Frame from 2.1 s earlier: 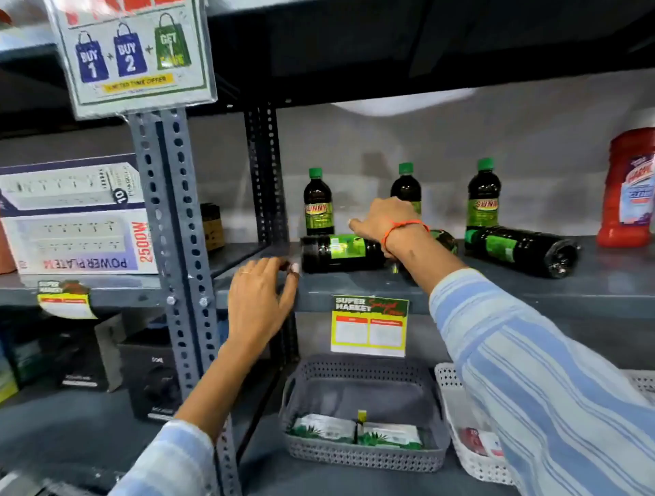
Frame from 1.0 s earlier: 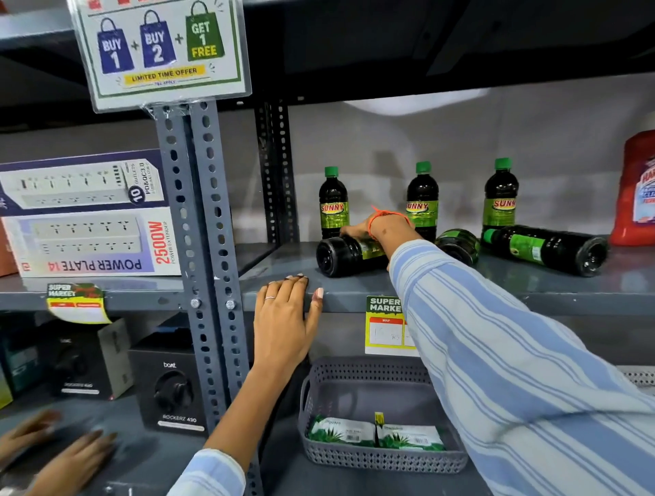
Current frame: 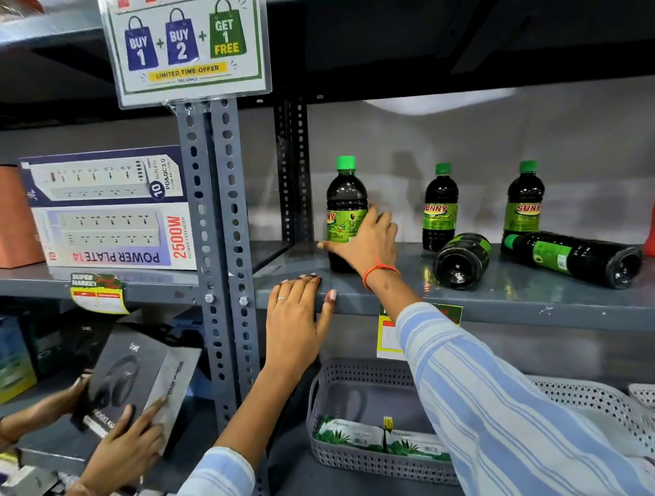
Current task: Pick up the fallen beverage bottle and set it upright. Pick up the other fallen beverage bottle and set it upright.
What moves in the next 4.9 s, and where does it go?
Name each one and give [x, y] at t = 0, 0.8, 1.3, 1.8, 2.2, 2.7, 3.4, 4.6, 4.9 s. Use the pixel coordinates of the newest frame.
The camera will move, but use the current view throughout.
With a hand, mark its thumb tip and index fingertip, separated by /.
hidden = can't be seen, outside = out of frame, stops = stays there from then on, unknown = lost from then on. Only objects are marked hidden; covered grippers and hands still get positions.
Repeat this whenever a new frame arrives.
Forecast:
dark Sunny bottle with green cap: [347, 218] [340, 219] [330, 222] stops
dark Sunny bottle with green cap: [463, 260] [463, 260] [463, 260] [463, 260] [478, 264] [484, 217] [470, 218] stops
left hand: [329, 290]/[313, 283] [327, 288]/[311, 280] [334, 295]/[297, 263] [392, 301]/[376, 280] [424, 289]/[393, 290] [428, 289]/[399, 293] [424, 291]/[409, 295] [422, 290]/[407, 290] [424, 291]/[406, 291]
right hand: [322, 246]/[372, 212] [323, 254]/[341, 237] [310, 258]/[334, 244] [429, 228]/[461, 227] [443, 251]/[454, 258] [446, 244]/[498, 182] [442, 251]/[473, 224] [444, 261]/[463, 237] [447, 267]/[461, 242]

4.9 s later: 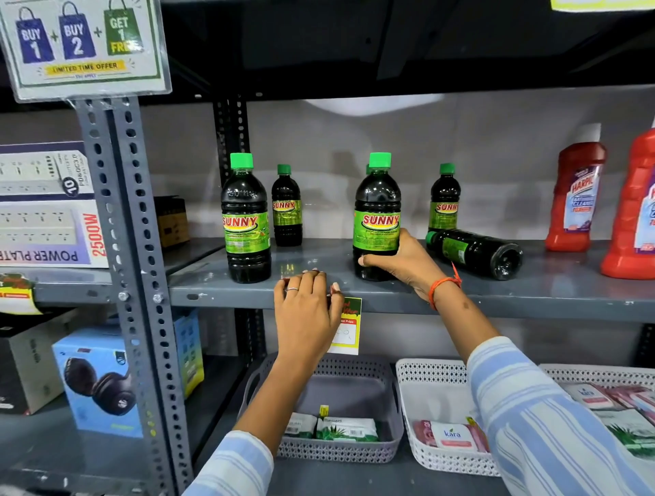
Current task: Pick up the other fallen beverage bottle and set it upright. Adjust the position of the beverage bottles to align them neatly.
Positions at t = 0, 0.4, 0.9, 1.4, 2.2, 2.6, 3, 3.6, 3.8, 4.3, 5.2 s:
dark Sunny bottle with green cap: [475, 253] [475, 253] [470, 251] [469, 247] [456, 251] [459, 250] [450, 221] [465, 218] stops
left hand: [331, 286]/[320, 286] [369, 291]/[338, 256] [451, 303]/[429, 283] [455, 283]/[430, 298] [455, 283]/[430, 296] [455, 284]/[429, 294] [453, 284]/[429, 298] [452, 284]/[429, 294] stops
right hand: [355, 263]/[376, 239] [358, 253]/[382, 233] [462, 235]/[481, 224] [461, 246]/[486, 244] [459, 244]/[478, 238] [447, 250]/[470, 242] [450, 232]/[477, 234] [448, 242]/[463, 242] [449, 253]/[470, 241] [452, 251]/[456, 249] [448, 254]/[461, 245]

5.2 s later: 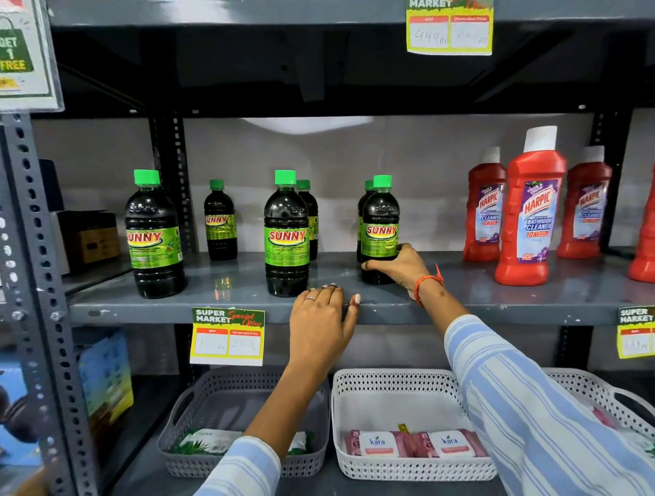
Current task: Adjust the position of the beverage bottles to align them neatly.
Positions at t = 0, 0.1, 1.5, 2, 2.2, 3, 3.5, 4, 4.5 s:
dark Sunny bottle with green cap: [380, 232] [378, 231] [389, 236] stops
left hand: [353, 295]/[336, 302] [352, 295]/[335, 302] [396, 281]/[379, 278] [397, 282]/[385, 280] [397, 281]/[383, 281] [299, 258]/[251, 227] [291, 277]/[281, 261] [294, 279]/[285, 261] [179, 274]/[126, 251]
right hand: [358, 266]/[377, 257] [359, 265]/[371, 260] [410, 277]/[394, 261] [413, 282]/[399, 259] [413, 282]/[399, 259] [334, 247]/[331, 227] [293, 268]/[305, 247] [298, 267]/[308, 247] [194, 265]/[204, 249]

